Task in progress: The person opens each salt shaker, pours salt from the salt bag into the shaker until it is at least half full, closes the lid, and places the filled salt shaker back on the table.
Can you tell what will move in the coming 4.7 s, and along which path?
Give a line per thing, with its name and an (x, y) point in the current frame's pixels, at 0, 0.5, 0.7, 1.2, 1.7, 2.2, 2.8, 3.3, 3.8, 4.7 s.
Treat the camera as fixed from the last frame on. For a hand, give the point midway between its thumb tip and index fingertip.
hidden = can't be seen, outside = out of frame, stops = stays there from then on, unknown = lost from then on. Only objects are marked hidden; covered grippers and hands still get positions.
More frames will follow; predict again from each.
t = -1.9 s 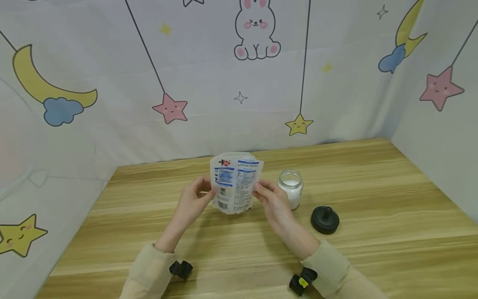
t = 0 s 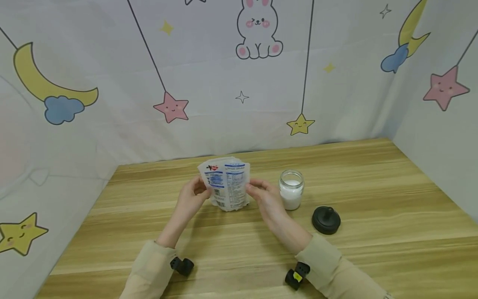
left hand: (209, 186) (207, 186) (208, 186) (208, 185) (204, 186) (201, 193) (206, 201) (217, 206) (226, 208) (243, 207)
right hand: (242, 183) (241, 185) (242, 186) (243, 186) (248, 187) (249, 190) (251, 197) (251, 203) (251, 210) (266, 223)

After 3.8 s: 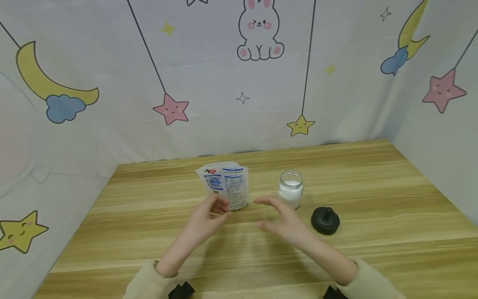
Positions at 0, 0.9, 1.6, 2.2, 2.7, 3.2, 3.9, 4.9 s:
left hand: (226, 207) (243, 207) (255, 204) (264, 198) (271, 196) (275, 191) (279, 187) (284, 185)
right hand: (251, 210) (266, 223) (276, 231) (287, 231) (293, 227) (299, 221) (307, 218) (309, 218)

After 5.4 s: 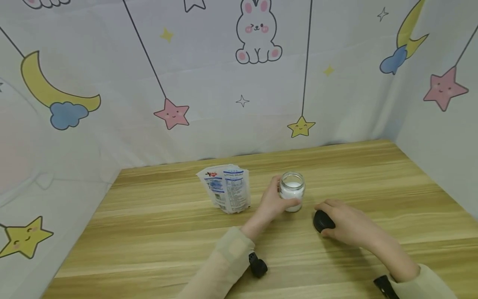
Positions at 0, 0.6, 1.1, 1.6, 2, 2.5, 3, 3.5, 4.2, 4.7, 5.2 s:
black salt shaker lid: (326, 220) (327, 217) (325, 204) (322, 193) (318, 187) (308, 181) (300, 178) (293, 178) stops
right hand: (311, 219) (313, 215) (312, 201) (309, 190) (306, 185) (296, 179) (289, 176) (283, 176) (281, 176) stops

